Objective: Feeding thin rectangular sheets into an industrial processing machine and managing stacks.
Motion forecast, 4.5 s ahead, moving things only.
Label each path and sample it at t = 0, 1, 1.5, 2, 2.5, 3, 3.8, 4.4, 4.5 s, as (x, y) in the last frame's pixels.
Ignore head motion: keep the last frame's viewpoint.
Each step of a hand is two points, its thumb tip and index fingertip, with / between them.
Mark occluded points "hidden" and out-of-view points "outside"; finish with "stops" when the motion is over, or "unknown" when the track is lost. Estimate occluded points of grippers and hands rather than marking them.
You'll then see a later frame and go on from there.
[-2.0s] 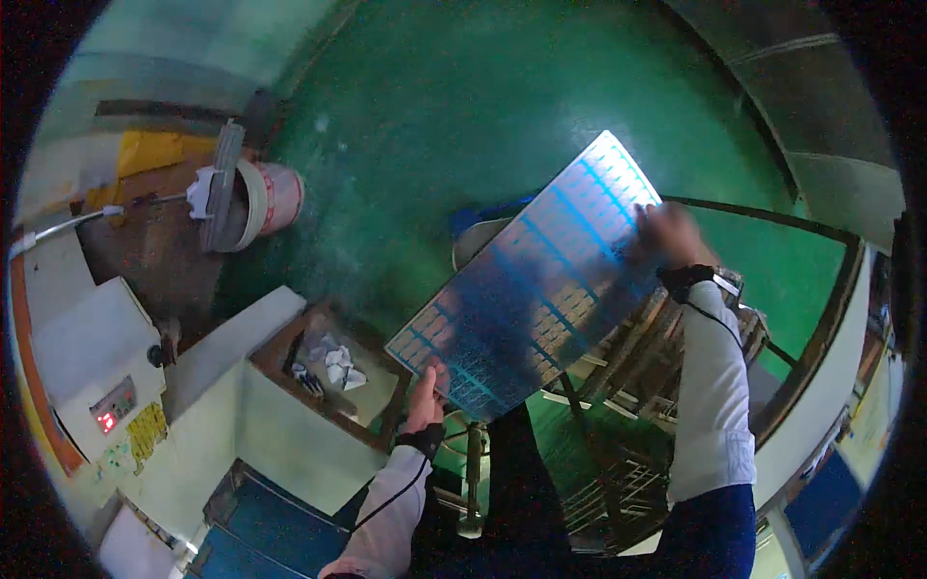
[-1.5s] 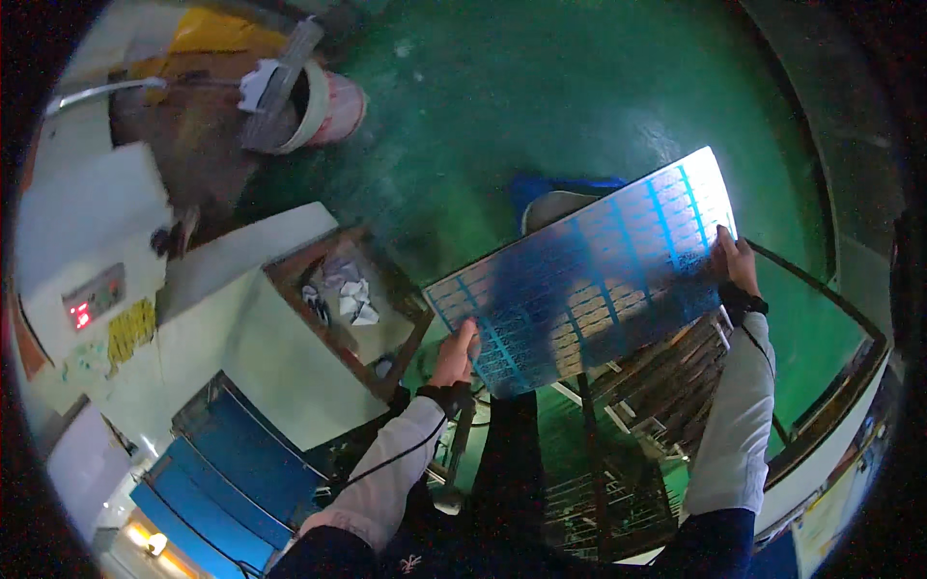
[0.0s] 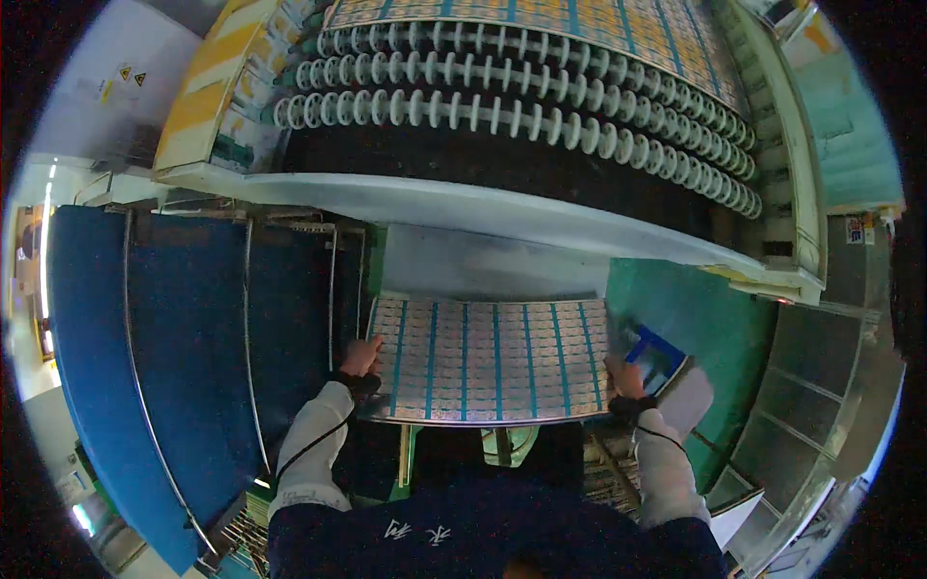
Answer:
stack of copper panels with blue stripes: (490, 359) (486, 332) (500, 273) (503, 263) (499, 267) (503, 258) (489, 256) stops
copper panel with blue stripes: hidden hidden hidden hidden hidden hidden (419, 342) (436, 374) (435, 374)
left hand: (380, 335)/(379, 349) (345, 300)/(357, 303) (335, 268)/(356, 266) (358, 241)/(356, 238) (353, 262)/(349, 252) (356, 288)/(352, 275) (354, 335)/(340, 318) (365, 360)/(354, 345) (365, 360)/(357, 347)
right hand: (610, 361)/(611, 368) (651, 349)/(644, 353) (672, 298)/(653, 297) (637, 299)/(645, 279) (640, 297)/(636, 287) (660, 311)/(676, 294) (519, 356)/(522, 350) (503, 357)/(512, 350) (502, 354)/(510, 347)

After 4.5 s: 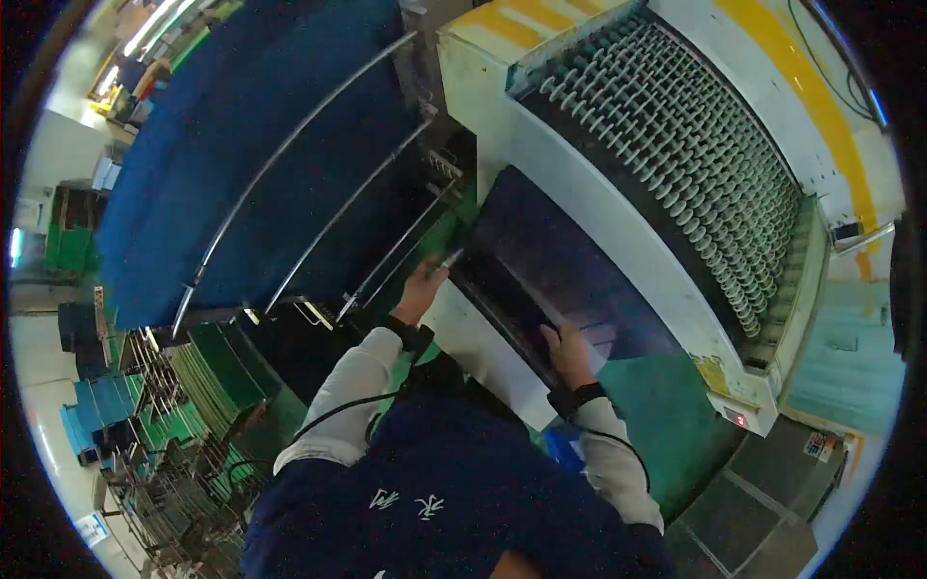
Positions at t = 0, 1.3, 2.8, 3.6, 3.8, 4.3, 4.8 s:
copper panel with blue stripes: (514, 307) (517, 342) (757, 112) hidden hidden hidden hidden
copper panel with blue stripes: hidden hidden (534, 343) (551, 379) (533, 379) (611, 405) (801, 328)
left hand: (443, 271)/(437, 259) (455, 276)/(436, 262) (436, 283)/(420, 270) (443, 281)/(426, 265) (430, 278)/(416, 264) stops
right hand: (549, 330)/(553, 331) (597, 338)/(600, 342) (720, 144)/(713, 143) (524, 359)/(531, 351) (522, 359)/(527, 352) (588, 338)/(589, 337) (697, 301)/(703, 290)

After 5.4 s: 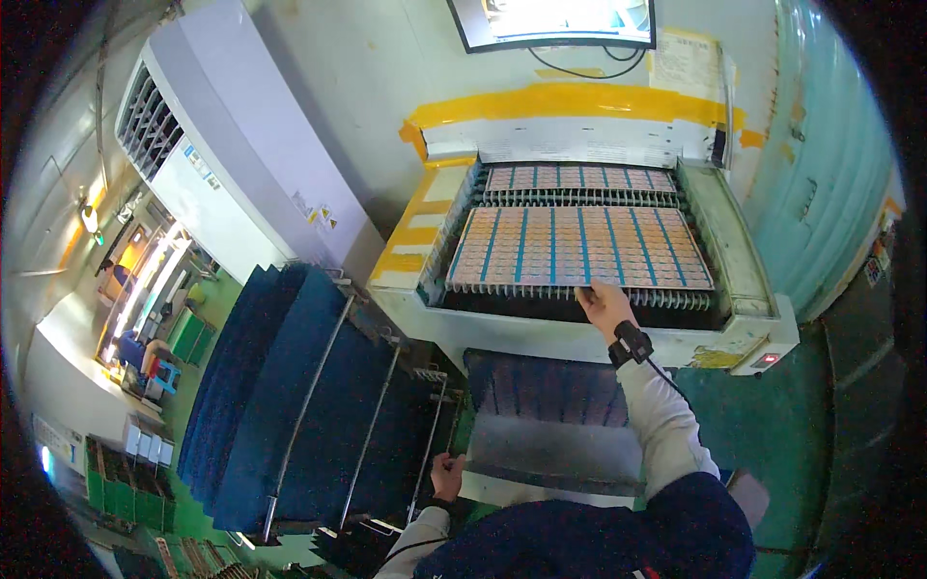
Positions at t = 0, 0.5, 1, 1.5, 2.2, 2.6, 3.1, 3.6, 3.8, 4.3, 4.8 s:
stack of copper panels with blue stripes: (550, 388) (550, 388) (550, 388) (550, 388) (550, 388) (550, 388) (550, 388) (550, 388) (550, 388) (568, 393) (570, 409)
copper panel with blue stripes: (579, 246) (575, 195) stops
copper panel with blue stripes: (553, 455) (551, 453) (554, 449) (551, 450) (560, 447) (589, 287) (583, 283) (575, 275) stops
left hand: (462, 459)/(450, 457) (458, 458)/(444, 455) (462, 453)/(444, 450) (463, 461)/(444, 453) (457, 471)/(456, 472) (450, 483)/(456, 489) (454, 480)/(461, 483) (449, 457)/(457, 463) (453, 429)/(460, 436) (454, 384)/(448, 373) (462, 398)/(455, 394)
right hand: (593, 280)/(591, 281) (553, 365)/(550, 375) (559, 488)/(561, 477) (565, 470)/(569, 464) (589, 447)/(594, 443) (629, 370)/(625, 370) (589, 337)/(584, 342) (578, 322)/(564, 335) (582, 343)/(569, 356) (664, 399)/(669, 396) (665, 427)/(675, 420)

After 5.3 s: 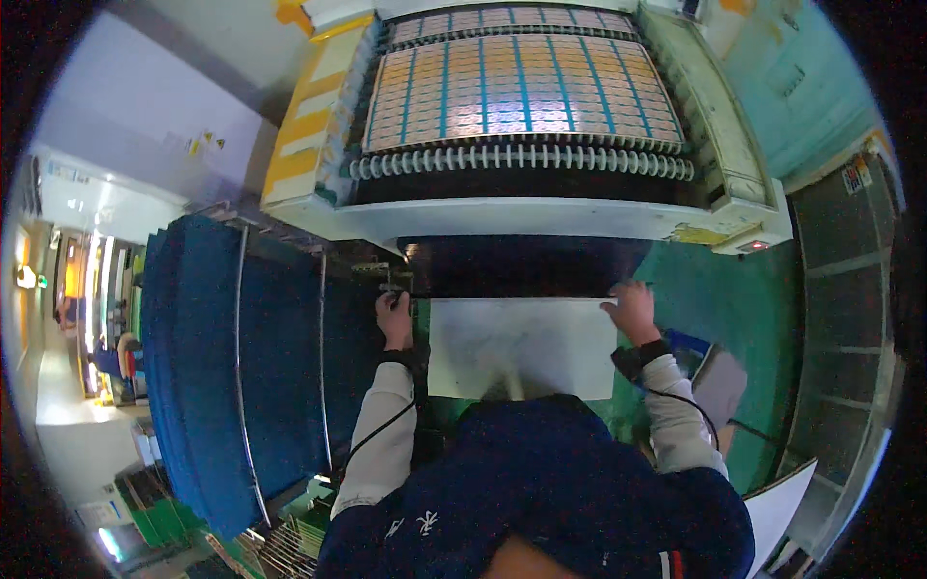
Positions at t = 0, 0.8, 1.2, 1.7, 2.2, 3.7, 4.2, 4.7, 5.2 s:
copper panel with blue stripes: (514, 289) (505, 316) (474, 231) (520, 180) (511, 163) (530, 73) stops
copper panel with blue stripes: hidden hidden (510, 318) (510, 316) (505, 318) (504, 309) (507, 311) (463, 278) (522, 250)
left hand: (406, 294)/(393, 292) (450, 324)/(440, 312) (480, 338)/(476, 333) (468, 358)/(458, 361) (460, 354)/(463, 356) (447, 336)/(451, 337) (446, 336)/(453, 334) (421, 366)/(427, 362) (436, 361)/(437, 358)
right hand: (606, 308)/(617, 296) (552, 312)/(555, 310) (594, 262)/(597, 265) (568, 249)/(562, 244) (541, 220)/(533, 229) (501, 349)/(499, 335) (510, 331)/(507, 327) (550, 316)/(550, 313) (554, 328)/(550, 328)

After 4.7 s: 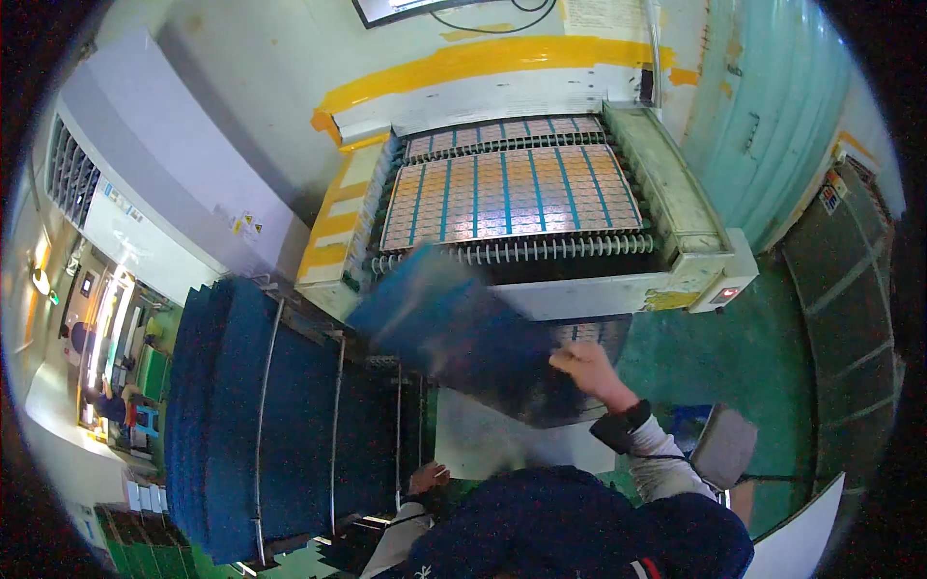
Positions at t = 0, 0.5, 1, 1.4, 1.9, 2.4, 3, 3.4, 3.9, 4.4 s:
copper panel with blue stripes: (471, 340) (521, 303) (531, 287) (520, 270) (516, 253) (518, 243) (507, 230) stops
copper panel with blue stripes: hidden hidden hidden hidden hidden hidden hidden hidden (525, 377) (509, 406)
left hand: (436, 468)/(443, 465) (452, 458)/(453, 458) (446, 460)/(448, 460) (449, 466)/(446, 468) (444, 468)/(447, 470) (443, 469)/(449, 469) (449, 474)/(449, 473) (452, 479)/(448, 473) (456, 471)/(454, 466) (458, 453)/(464, 451)
right hand: (555, 362)/(556, 363) (559, 368)/(556, 371) (557, 346)/(546, 355) (543, 330)/(533, 350) (541, 308)/(532, 326) (540, 294)/(534, 309) (615, 332)/(620, 328) (617, 340)/(627, 329) (616, 371)/(624, 361) (544, 423)/(543, 421)

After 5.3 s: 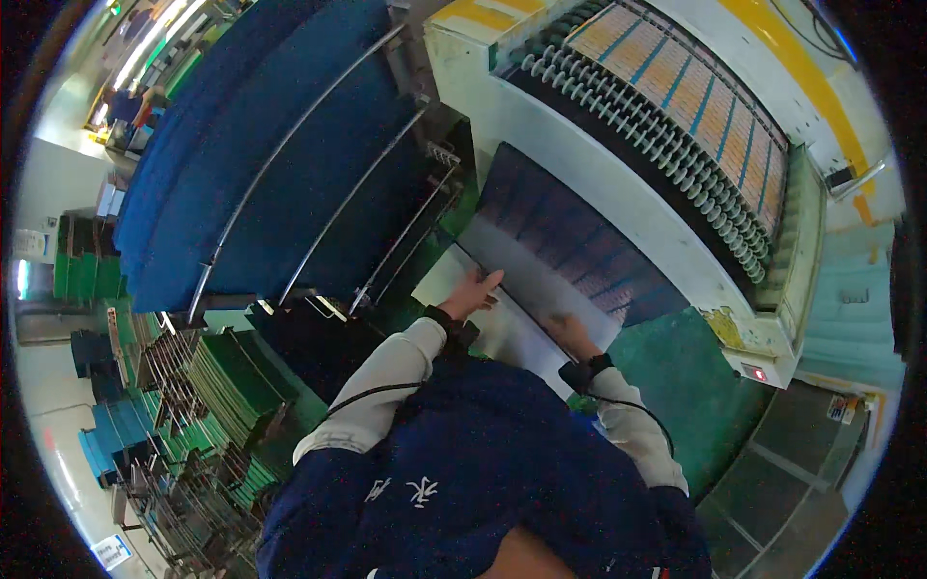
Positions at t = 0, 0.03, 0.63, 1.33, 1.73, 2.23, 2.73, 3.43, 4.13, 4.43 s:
copper panel with blue stripes: (533, 287) (532, 286) (521, 295) (517, 306) (519, 291) (659, 154) (659, 146) (663, 118) stops
left hand: (500, 275)/(493, 277) (500, 275)/(492, 278) (493, 283)/(487, 290) stops
right hand: (541, 317)/(543, 321) (541, 317)/(543, 322) (531, 326)/(540, 329) (541, 316)/(549, 321) (547, 305)/(556, 304) (688, 267)/(694, 258) (677, 214)/(669, 212) (616, 213)/(605, 218) (525, 315)/(533, 317) (531, 310)/(538, 314)

